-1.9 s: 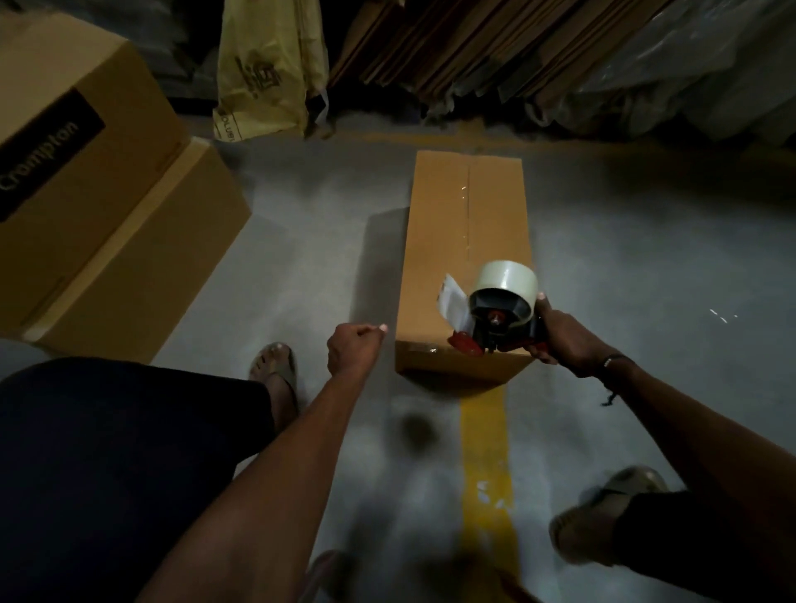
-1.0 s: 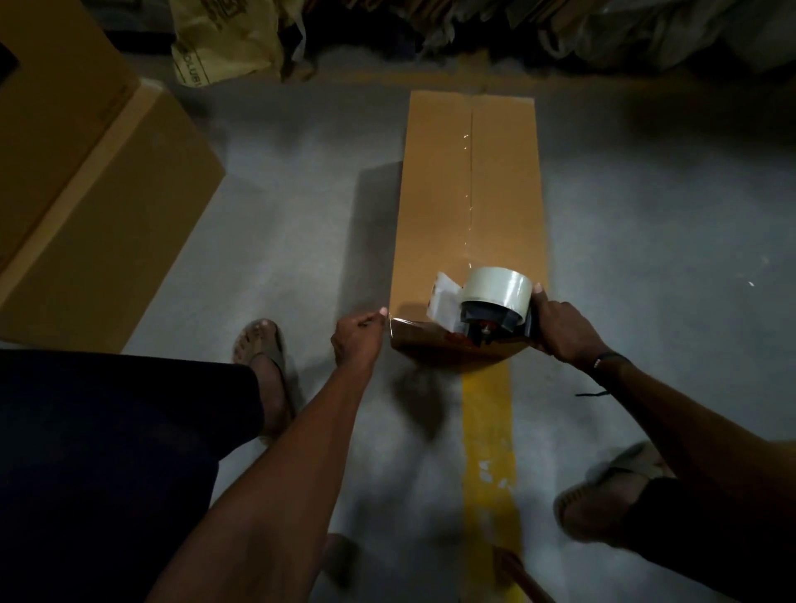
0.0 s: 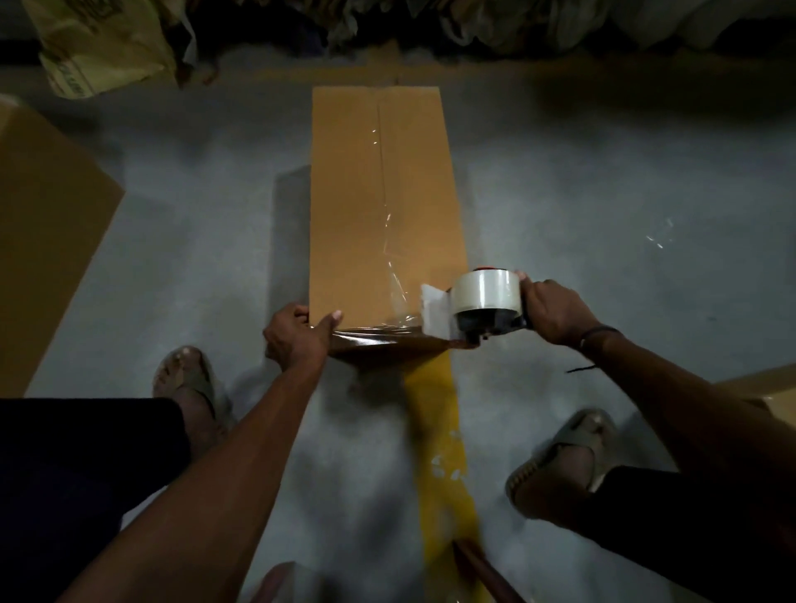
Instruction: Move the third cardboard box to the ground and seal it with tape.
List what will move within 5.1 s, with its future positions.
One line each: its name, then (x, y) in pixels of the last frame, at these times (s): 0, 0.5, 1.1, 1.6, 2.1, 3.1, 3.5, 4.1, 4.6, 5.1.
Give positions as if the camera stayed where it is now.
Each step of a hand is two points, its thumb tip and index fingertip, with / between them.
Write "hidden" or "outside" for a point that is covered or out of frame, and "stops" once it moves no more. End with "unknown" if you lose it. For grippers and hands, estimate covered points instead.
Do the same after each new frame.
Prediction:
red tape dispenser with clear tape roll: (483, 307) (512, 305) (513, 304) (505, 297) (504, 296) (516, 304) (516, 305) (497, 319) (505, 322) (505, 322)
left hand: (340, 310)/(315, 317) (344, 308)/(319, 316) (343, 312)/(312, 315) (511, 253)/(470, 279) (511, 258)/(481, 280) (520, 290)/(478, 297) (463, 296)/(441, 283) (464, 295)/(443, 289) (450, 293)/(438, 292) (416, 320)/(412, 315)
right hand: (520, 290)/(524, 272) (546, 288)/(552, 282) (549, 280)/(553, 299) (535, 261)/(546, 308) (538, 272)/(547, 320) (540, 272)/(565, 299) (542, 309)/(550, 346) (496, 354)/(505, 362) (473, 298)/(462, 296) (424, 306)/(428, 309)

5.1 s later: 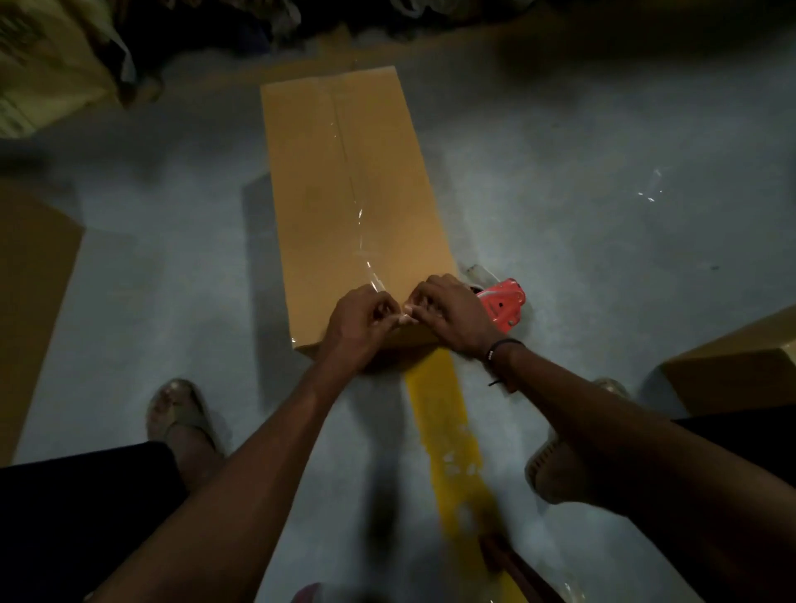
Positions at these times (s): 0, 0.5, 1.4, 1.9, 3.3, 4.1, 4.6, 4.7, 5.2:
plain brown cardboard box: (354, 205) (354, 205) (354, 205) (354, 205) (354, 205) (354, 205) (354, 205) (354, 205) (357, 238)
left hand: (403, 320)/(398, 315) (369, 343)/(390, 314) (305, 353)/(317, 308) (292, 350)/(303, 365) (335, 320)/(303, 312) (340, 240)/(270, 255) (345, 230)/(274, 235) (335, 218)/(275, 232) (348, 247)/(278, 259)
right hand: (409, 304)/(414, 306) (415, 324)/(410, 303) (457, 300)/(423, 290) (438, 279)/(450, 305) (402, 291)/(436, 245) (372, 240)/(436, 215) (358, 211)/(430, 205) (361, 205)/(430, 205) (363, 239)/(439, 236)

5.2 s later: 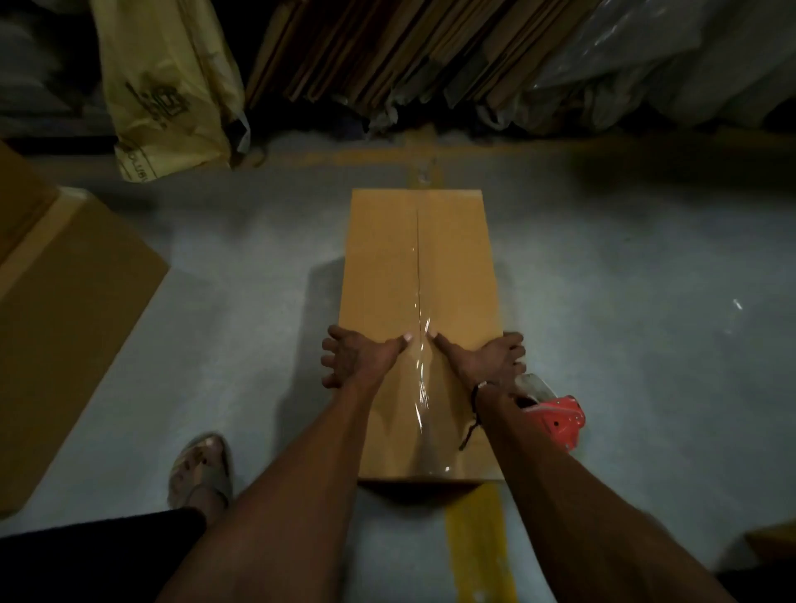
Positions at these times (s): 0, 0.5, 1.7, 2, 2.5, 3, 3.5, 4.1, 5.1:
plain brown cardboard box: (420, 326) (421, 428) (395, 376) (397, 376) (392, 377) (389, 354) (417, 339) (420, 337) (417, 326)
left hand: (412, 337)/(339, 335) (392, 450)/(318, 431) (321, 438)/(335, 471) (270, 397)/(177, 392) (268, 398)/(179, 383) (280, 427)/(178, 433) (390, 479)/(337, 486) (305, 419)/(283, 416) (447, 450)/(440, 410)
right hand: (430, 332)/(505, 340) (440, 450)/(508, 438) (363, 318)/(383, 279) (370, 353)/(389, 301) (444, 460)/(507, 520) (420, 408)/(466, 410) (456, 382)/(489, 358) (436, 452)/(459, 439) (555, 431)/(558, 459)

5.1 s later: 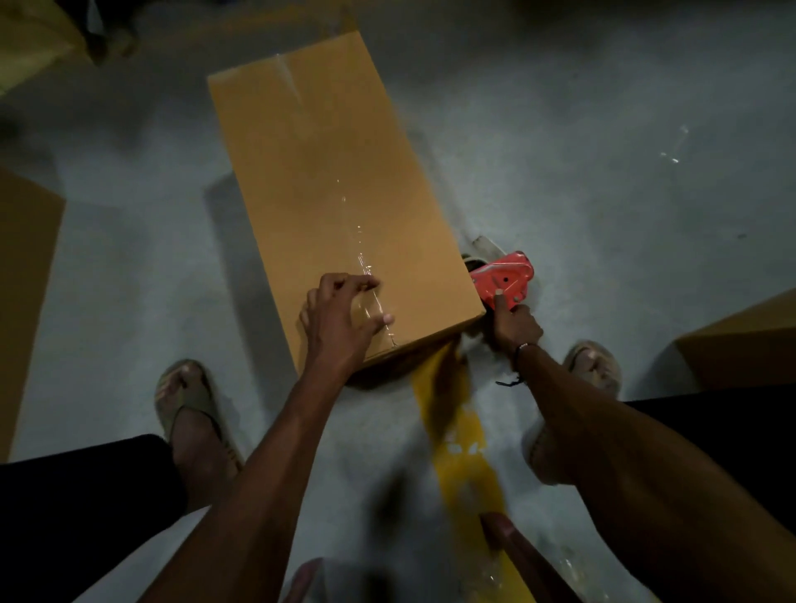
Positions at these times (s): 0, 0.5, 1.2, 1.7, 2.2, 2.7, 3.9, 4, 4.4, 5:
red tape dispenser with clear tape roll: (500, 280) (537, 256) hidden hidden hidden hidden hidden outside outside (225, 550)
left hand: (392, 319)/(379, 284) (401, 347)/(378, 281) (301, 332)/(313, 330) (168, 344)/(307, 369) (148, 445)/(283, 391) (234, 404)/(273, 399) (280, 378)/(282, 387) (271, 385)/(273, 390) (283, 379)/(289, 384) (294, 374)/(297, 376)
right hand: (501, 287)/(509, 315) (534, 274)/(513, 301) (721, 109)/(514, 226) (554, 181)/(384, 320) (489, 205)/(360, 366) (475, 219)/(376, 355) (424, 324)/(410, 282) (445, 316)/(437, 286) (462, 311)/(462, 317) (458, 332)/(444, 274)

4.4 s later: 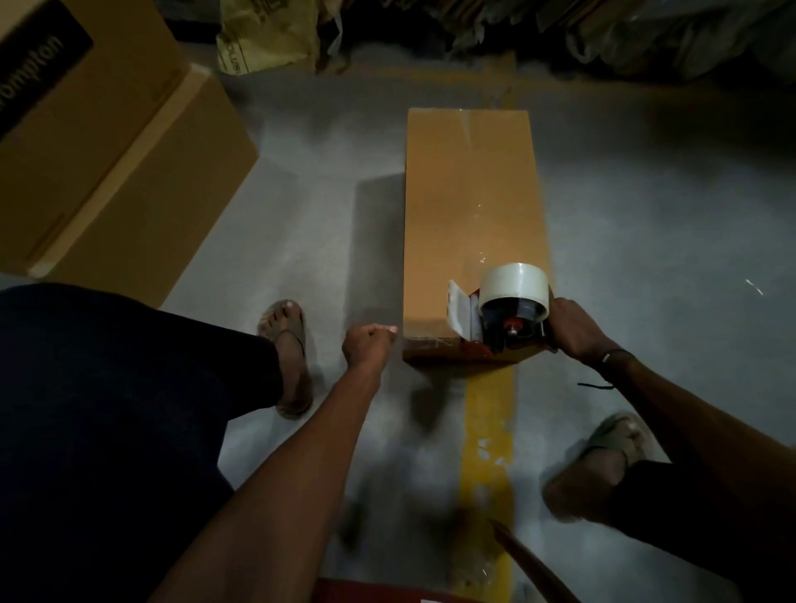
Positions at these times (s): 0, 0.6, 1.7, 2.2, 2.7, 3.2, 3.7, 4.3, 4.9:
red tape dispenser with clear tape roll: (507, 315) (499, 327) (562, 319) (601, 320) (632, 322) (617, 322) (629, 316) (603, 321) (617, 330)
left hand: (394, 329)/(395, 335) (398, 331)/(397, 334) (436, 324)/(409, 319) (533, 336)/(524, 325) (520, 334)/(535, 330) (619, 300)/(550, 310) (607, 297)/(542, 313) (549, 324)/(530, 316) (548, 325)/(527, 316)
right hand: (547, 330)/(544, 335) (532, 349)/(538, 301) (584, 295)/(592, 301) (617, 294)/(625, 332) (647, 297)/(657, 338) (623, 294)/(636, 332) (647, 300)/(652, 340) (583, 364)/(596, 371) (612, 336)/(620, 337)

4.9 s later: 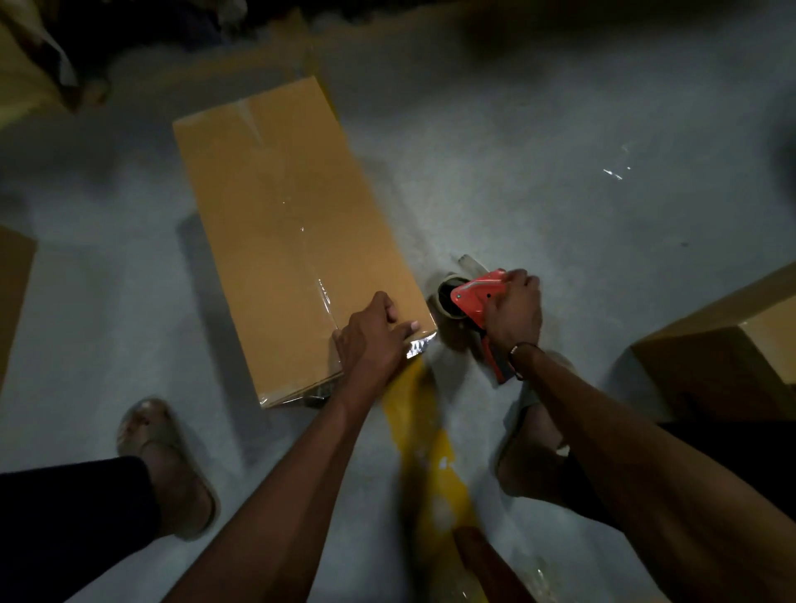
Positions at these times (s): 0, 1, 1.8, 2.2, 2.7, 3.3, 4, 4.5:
red tape dispenser with clear tape roll: (478, 302) (456, 328) stops
left hand: (416, 319)/(390, 319) (362, 363)/(353, 358) (300, 399)/(280, 360) (287, 409)/(279, 366) (264, 399)/(247, 364) (281, 376)/(264, 393) (336, 354)/(250, 370) (324, 379)/(234, 355)
right hand: (490, 296)/(500, 291) (372, 352)/(376, 344) (404, 346)/(378, 336) (417, 334)/(400, 338) (413, 337)/(393, 305) (396, 311)/(421, 320) (349, 349)/(416, 275) (360, 370)/(400, 267)

